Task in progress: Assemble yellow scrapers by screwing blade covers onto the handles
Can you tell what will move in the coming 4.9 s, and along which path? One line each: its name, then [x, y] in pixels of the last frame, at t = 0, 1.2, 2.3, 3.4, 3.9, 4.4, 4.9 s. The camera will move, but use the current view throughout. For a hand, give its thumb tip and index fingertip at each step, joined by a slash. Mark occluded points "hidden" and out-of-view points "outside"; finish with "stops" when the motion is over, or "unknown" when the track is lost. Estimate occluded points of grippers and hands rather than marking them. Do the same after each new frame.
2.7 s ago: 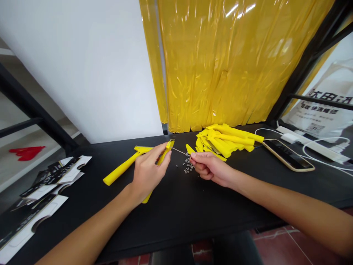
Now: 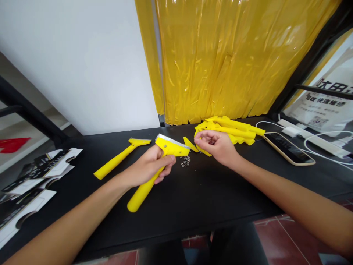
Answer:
yellow scraper with metal blade: [155, 173] [155, 168] [146, 166] [157, 174] stops
small screwdriver: [206, 139] [194, 142] [198, 131] [202, 152] [206, 159] [203, 160] [198, 160]
left hand: [177, 158]/[171, 166] [179, 170]/[181, 170] [169, 148]/[170, 154] [175, 152]/[177, 160] [177, 153]/[177, 162] stops
right hand: [193, 145]/[194, 144] [186, 160]/[186, 155] [205, 131]/[203, 135] [201, 153]/[199, 155] [207, 157]/[201, 155] [203, 158]/[198, 156] [197, 158]/[194, 157]

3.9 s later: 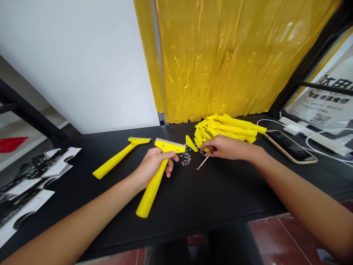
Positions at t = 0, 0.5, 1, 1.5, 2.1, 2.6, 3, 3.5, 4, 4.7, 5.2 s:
yellow scraper with metal blade: [157, 175] [158, 176] [158, 175] [158, 176] [158, 176] [158, 177] [157, 176] [158, 176] [159, 183] [159, 184] [159, 181]
small screwdriver: [207, 158] [203, 159] [198, 159] [198, 160] [197, 160] [212, 158] [208, 157] [200, 154] [191, 165] [190, 165] [193, 156]
small metal screw: hidden hidden hidden hidden hidden hidden hidden [200, 152] [186, 156] [184, 160] [182, 156]
left hand: [177, 152]/[177, 161] [178, 153]/[178, 162] [178, 154]/[179, 162] [178, 153]/[179, 162] [178, 153]/[178, 163] [178, 154]/[179, 162] [178, 154]/[178, 163] [178, 154]/[179, 163] [185, 162]/[183, 171] [186, 164]/[184, 173] [185, 160]/[183, 170]
right hand: [208, 156]/[201, 154] [203, 157]/[198, 155] [198, 157]/[194, 156] [198, 158]/[195, 156] [197, 155]/[193, 155] [203, 156]/[200, 157] [203, 155]/[198, 155] [202, 153]/[201, 154] [189, 158]/[188, 159] [186, 161]/[189, 162] [186, 161]/[185, 151]

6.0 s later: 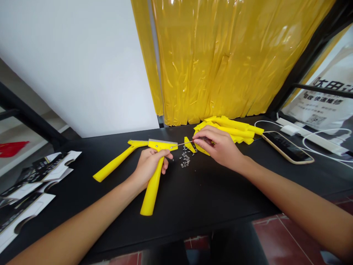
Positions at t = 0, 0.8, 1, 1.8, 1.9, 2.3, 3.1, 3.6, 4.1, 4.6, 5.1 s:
yellow scraper with metal blade: [155, 174] [154, 177] [154, 177] [156, 158] [156, 156] [154, 150] [158, 149] stops
small screwdriver: [189, 143] [189, 145] [189, 145] [193, 137] [192, 137] [188, 141] [187, 143] [188, 142] [187, 140] [185, 142] [188, 139]
small metal screw: [171, 148] [170, 147] [170, 147] [173, 133] [171, 131] hidden hidden hidden hidden hidden hidden
left hand: [171, 151]/[172, 159] [172, 151]/[171, 159] [172, 151]/[171, 159] [172, 138]/[173, 142] [170, 136]/[171, 140] [167, 140]/[166, 145] [168, 142]/[169, 133] [166, 140]/[168, 131] [168, 140]/[167, 130] [171, 141]/[167, 130] [171, 143]/[168, 130]
right hand: [196, 142]/[194, 141] [196, 147]/[194, 143] [195, 146]/[196, 144] [198, 135]/[200, 142] [194, 140]/[196, 140] [193, 142]/[193, 148] [191, 142]/[193, 149] [188, 149]/[191, 150] [191, 143]/[194, 151] [192, 142]/[189, 155] [192, 139]/[192, 146]

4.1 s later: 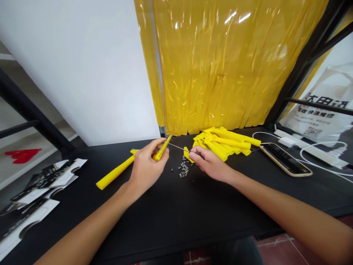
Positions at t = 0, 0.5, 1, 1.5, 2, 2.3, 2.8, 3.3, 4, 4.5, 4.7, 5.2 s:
yellow scraper with metal blade: [157, 157] [157, 157] [159, 157] [160, 158] [157, 162] [158, 162] [157, 165] [157, 166] [157, 166] [146, 168] [146, 168] [141, 161]
small screwdriver: [185, 150] [184, 152] [186, 149] [189, 148] [188, 149] [189, 149] [188, 148] [187, 148] [187, 152] [190, 142] [199, 136] [234, 128]
left hand: [167, 150]/[166, 140] [170, 151]/[167, 141] [170, 152]/[168, 141] [173, 159]/[170, 141] [168, 159]/[169, 142] [170, 160]/[171, 142] [166, 159]/[169, 140] [153, 141]/[168, 137] [163, 146]/[170, 141] [158, 147]/[161, 153] [157, 149]/[161, 150] [152, 159]/[154, 158]
right hand: [189, 153]/[192, 161] [190, 152]/[187, 165] [190, 149]/[191, 156] [190, 150]/[193, 152] [189, 151]/[194, 154] [190, 150]/[193, 154] [192, 148]/[192, 153] [190, 151]/[194, 155] [191, 149]/[194, 161] [196, 145]/[195, 153] [201, 139]/[201, 144] [226, 120]/[231, 133]

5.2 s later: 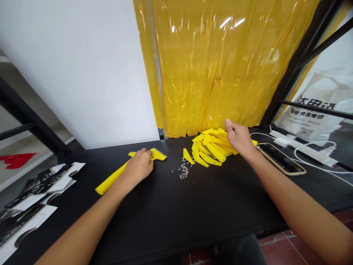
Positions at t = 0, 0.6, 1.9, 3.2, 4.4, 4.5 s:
yellow scraper with metal blade: [141, 163] hidden [134, 169] stops
small screwdriver: [233, 130] [223, 142] [207, 145] [191, 154] [209, 140] [209, 139]
yellow scraper handle without blade: hidden [231, 138] [192, 161] [163, 177] [159, 181] [159, 180]
left hand: [152, 162]/[154, 160] [162, 148]/[172, 149] [178, 158]/[177, 156] [174, 153]/[171, 153] [175, 159]/[171, 163] [175, 159]/[171, 162]
right hand: [225, 122]/[230, 135] [220, 142]/[222, 141] [192, 152]/[200, 161] [190, 161]/[193, 160] [208, 142]/[211, 144] [208, 141]/[212, 144]

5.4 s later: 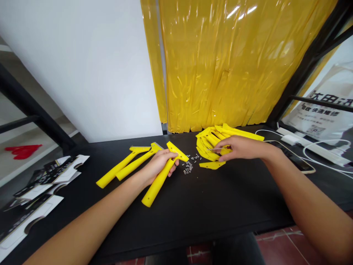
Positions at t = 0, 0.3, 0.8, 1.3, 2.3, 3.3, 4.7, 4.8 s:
small screwdriver: [222, 148] [212, 144] [211, 149] [214, 148] [209, 148] [206, 149] [206, 146] [207, 145]
right hand: [219, 159]/[214, 154] [213, 148]/[214, 147] [217, 148]/[217, 149] [223, 156]/[221, 149] [213, 150]/[210, 145] [208, 150]/[206, 144] [208, 146]/[207, 138] [209, 145]/[208, 136]

